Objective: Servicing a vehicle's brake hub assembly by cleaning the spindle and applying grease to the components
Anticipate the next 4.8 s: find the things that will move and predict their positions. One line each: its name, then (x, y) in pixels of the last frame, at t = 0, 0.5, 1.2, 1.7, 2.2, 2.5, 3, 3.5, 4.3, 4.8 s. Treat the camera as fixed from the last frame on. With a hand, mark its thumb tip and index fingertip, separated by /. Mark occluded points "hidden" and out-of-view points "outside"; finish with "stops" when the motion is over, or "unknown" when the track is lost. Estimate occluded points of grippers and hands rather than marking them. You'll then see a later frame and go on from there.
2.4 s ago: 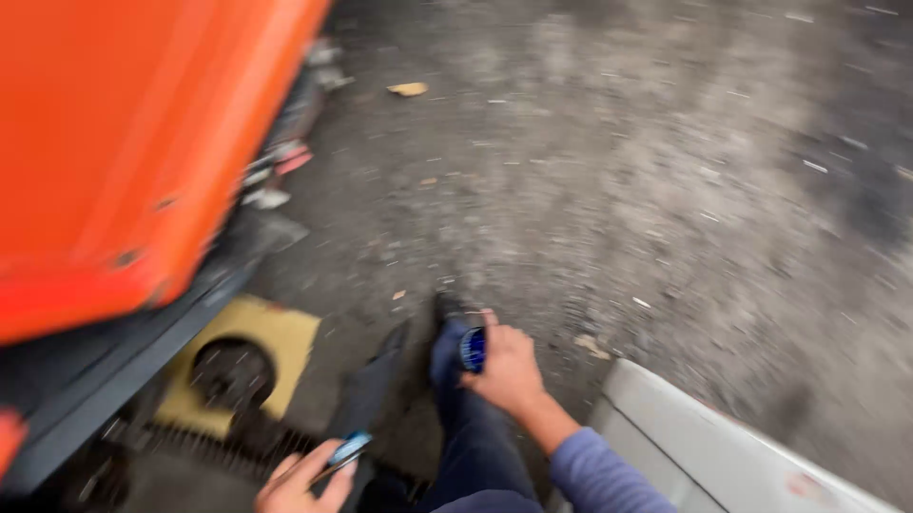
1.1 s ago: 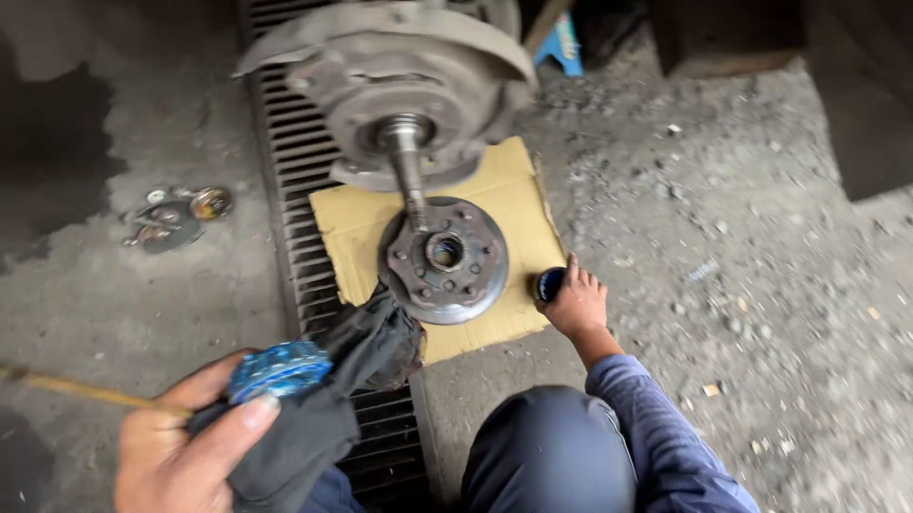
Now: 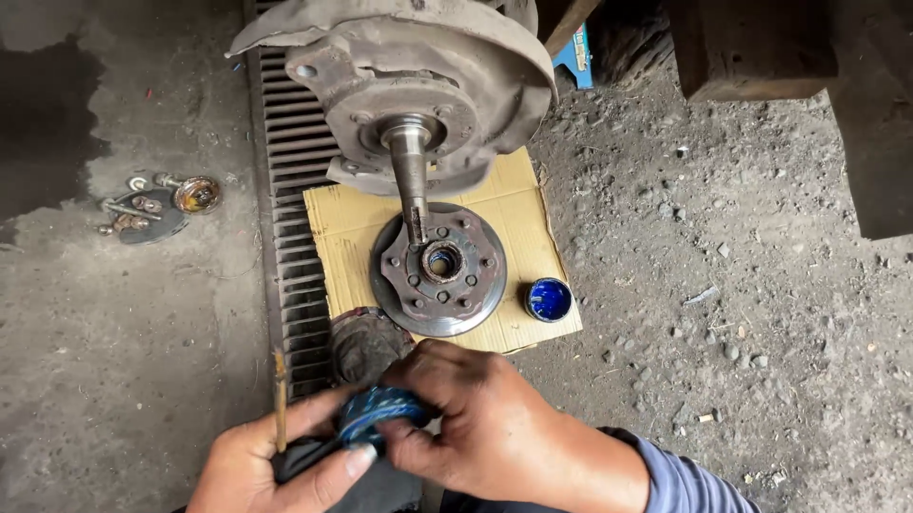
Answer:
blue greased bearing: (382, 413) (541, 210) (519, 202) stops
black rag: (349, 477) (320, 472) (278, 465) (279, 396) (286, 374) (172, 312) (215, 273) (228, 240) (194, 261) (213, 270)
thin wooden stick: (281, 406) (190, 433) (27, 481) (89, 375) (199, 331) (95, 317) (135, 246) (107, 224) (65, 230) (85, 270)
right hand: (387, 422)/(382, 388) (540, 211)/(549, 205) (555, 229)/(553, 223) (299, 398)/(289, 366) (275, 329)/(286, 347) (186, 291)/(191, 269) (253, 299)/(264, 269) (229, 283)/(240, 241) (174, 315)/(187, 296) (244, 261)/(234, 254)

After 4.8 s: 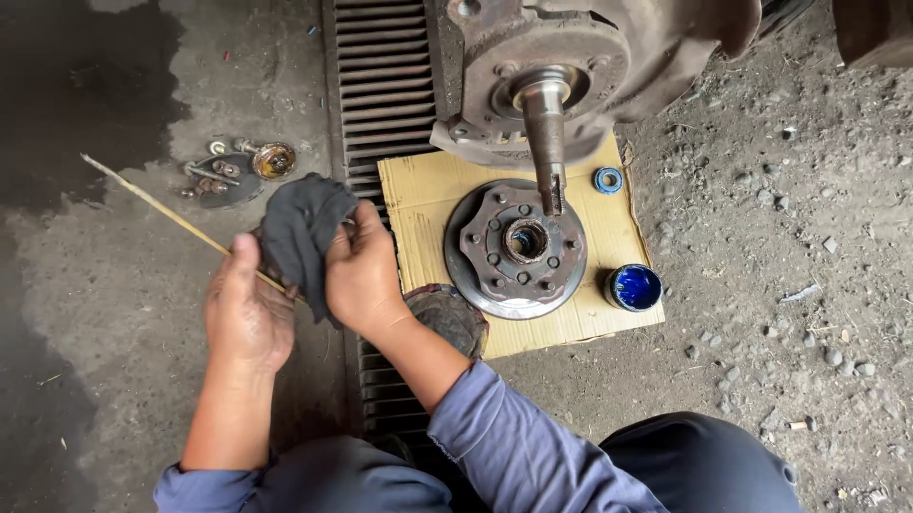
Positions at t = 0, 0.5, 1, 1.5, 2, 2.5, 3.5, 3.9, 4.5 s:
black rag: (305, 235) (298, 252) (318, 235) (262, 221) (258, 264) (251, 234) (431, 184) (431, 184) (445, 178)
thin wooden stick: (190, 228) (244, 250) (251, 240) (216, 256) (190, 266) (143, 215) (379, 244) (478, 238) (651, 228)
flat metal washer: hidden hidden (301, 234) (299, 241) (297, 249) (423, 256) (571, 320) stops
left hand: (250, 237)/(267, 238) (290, 250)/(288, 260) (312, 256)/(294, 251) (272, 249)/(269, 252) (245, 247)/(240, 268) (218, 215)/(210, 237) (405, 254)/(394, 260) (426, 288)/(421, 308) (445, 211)/(422, 205)
right hand: (333, 228)/(324, 220) (292, 246)/(293, 235) (340, 215)/(341, 191) (279, 264)/(275, 227) (319, 239)/(312, 233) (432, 252)/(427, 253) (576, 324)/(582, 334) (480, 292)/(488, 287) (586, 219)/(592, 210)

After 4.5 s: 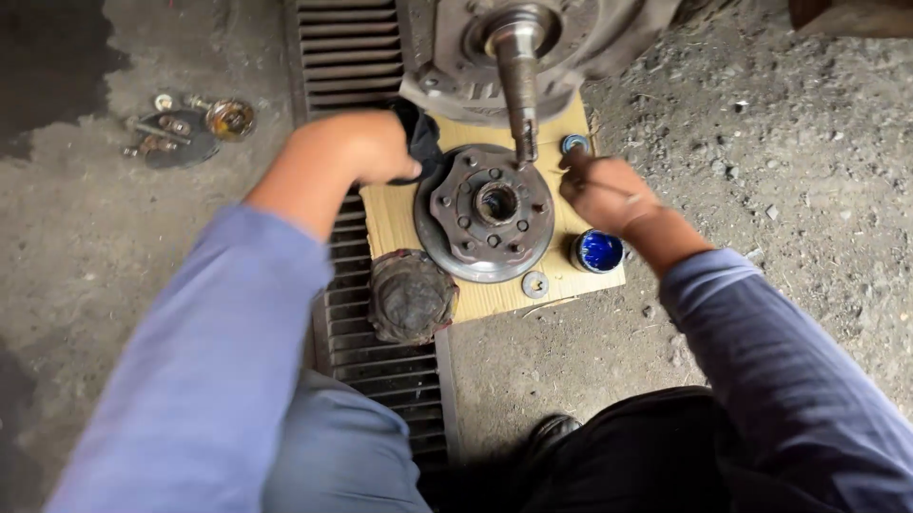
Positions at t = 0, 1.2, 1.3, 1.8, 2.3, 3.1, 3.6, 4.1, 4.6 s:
black rag: (415, 140) (394, 149) stops
thin wooden stick: (616, 191) (562, 187) (564, 183) (568, 190) (560, 187) (598, 196) (601, 207) (701, 280) (797, 338)
left hand: (417, 168)/(392, 165) (517, 201)/(519, 219) (513, 193)/(515, 211) (506, 175)/(513, 206) (508, 180)/(514, 209) (516, 194)/(510, 226) (513, 179)/(507, 211) (636, 227)/(628, 218) (712, 282)/(778, 231)
right hand: (555, 182)/(561, 175) (526, 199)/(538, 205) (528, 200)/(541, 206) (528, 200)/(545, 209) (528, 201)/(529, 206) (526, 211)/(520, 215) (547, 205)/(529, 206) (647, 242)/(639, 226) (773, 269)/(773, 250)

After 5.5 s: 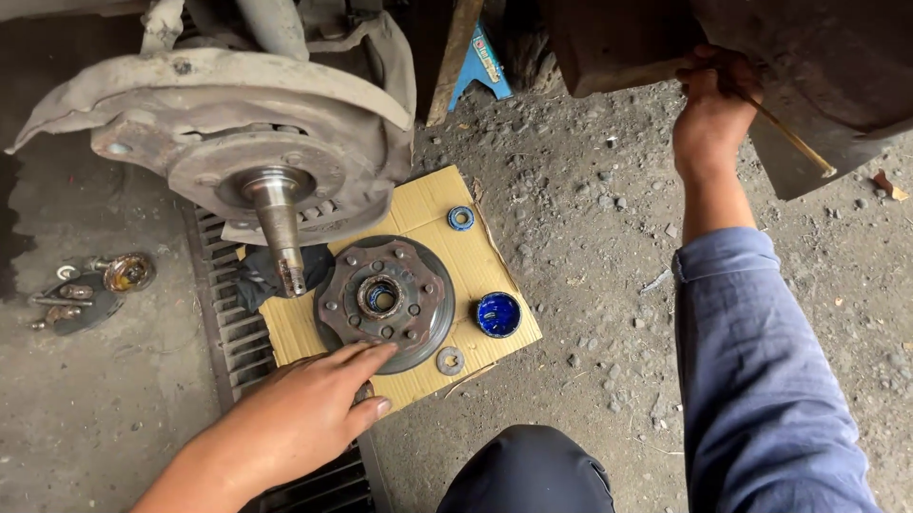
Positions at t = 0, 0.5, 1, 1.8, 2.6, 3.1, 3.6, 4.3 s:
thin wooden stick: (766, 115) (812, 123) (671, 262) (429, 292) (419, 250) (425, 239) (423, 242) (451, 232)
left hand: (388, 399)/(394, 342) (371, 407)/(376, 353) (289, 366)/(297, 322) (205, 386)/(239, 356) (205, 391)/(232, 367) (278, 376)/(288, 377) (375, 297)/(377, 286) (384, 291)/(376, 281)
right hand: (709, 72)/(700, 53) (737, 80)/(727, 71) (586, 231)/(569, 243) (391, 307)/(390, 304) (389, 275)/(388, 275) (391, 268)/(393, 260) (405, 266)/(420, 265) (417, 267)/(422, 275)

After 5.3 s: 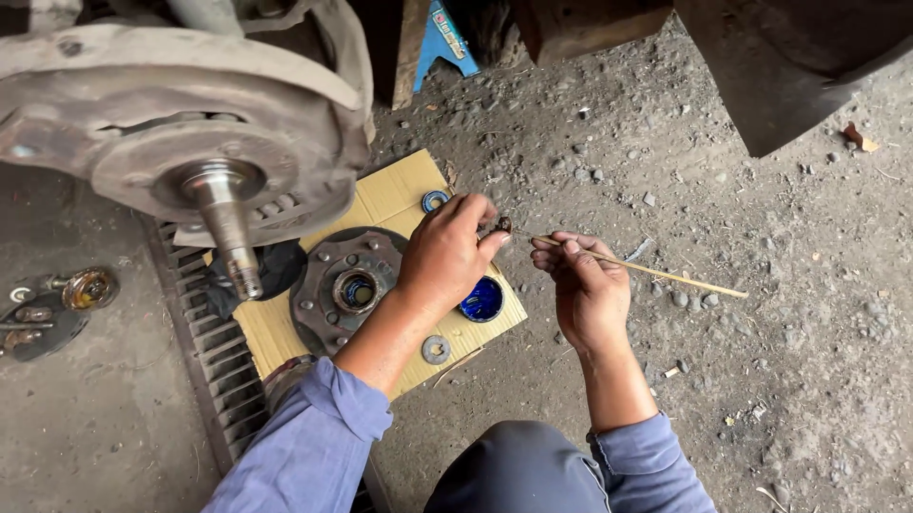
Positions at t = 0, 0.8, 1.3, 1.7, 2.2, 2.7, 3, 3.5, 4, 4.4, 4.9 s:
thin wooden stick: (628, 265) (669, 259) (664, 297) (637, 318) (618, 339) (620, 336) (621, 335) (617, 333) (612, 331) stops
left hand: (501, 239)/(492, 217) (542, 232)/(550, 212) (512, 214)/(512, 202) (410, 82)/(414, 76) (302, 47)/(297, 27) (325, 72)/(313, 63) (325, 86)/(316, 63) (337, 53)/(325, 55) (352, 61)/(335, 65) (341, 58)/(334, 70) (339, 57)/(328, 52)
right hand: (568, 244)/(556, 236) (616, 240)/(604, 233) (591, 244)/(590, 236) (571, 287)/(568, 278) (553, 314)/(547, 307) (552, 311)/(547, 305) (552, 313)/(547, 306) (549, 314)/(543, 309) (544, 315)/(537, 310) stops

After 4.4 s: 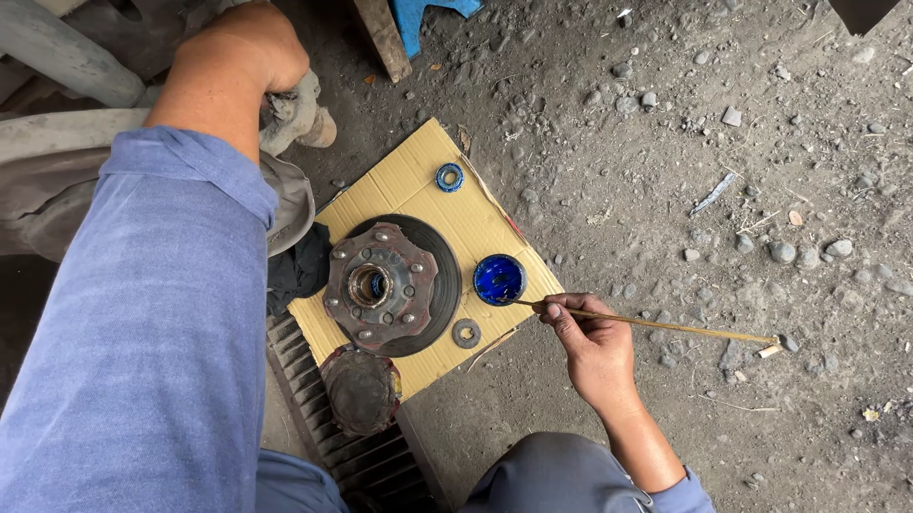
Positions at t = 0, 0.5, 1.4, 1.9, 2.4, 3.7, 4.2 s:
thin wooden stick: (642, 322) (638, 322) (641, 319) (450, 246) (428, 262) (425, 269) (432, 251)
left hand: (271, 70)/(277, 82) (274, 67)/(272, 62) (415, 142)/(390, 104) (211, 404)/(214, 370) (177, 427)/(192, 388) (171, 439)/(170, 420) (176, 440)/(175, 417)
right hand: (552, 308)/(545, 303) (552, 311)/(546, 308) (561, 302)/(559, 296) (408, 266)/(404, 259) (397, 276)/(403, 272) (396, 285)/(395, 280) (402, 267)/(402, 264)

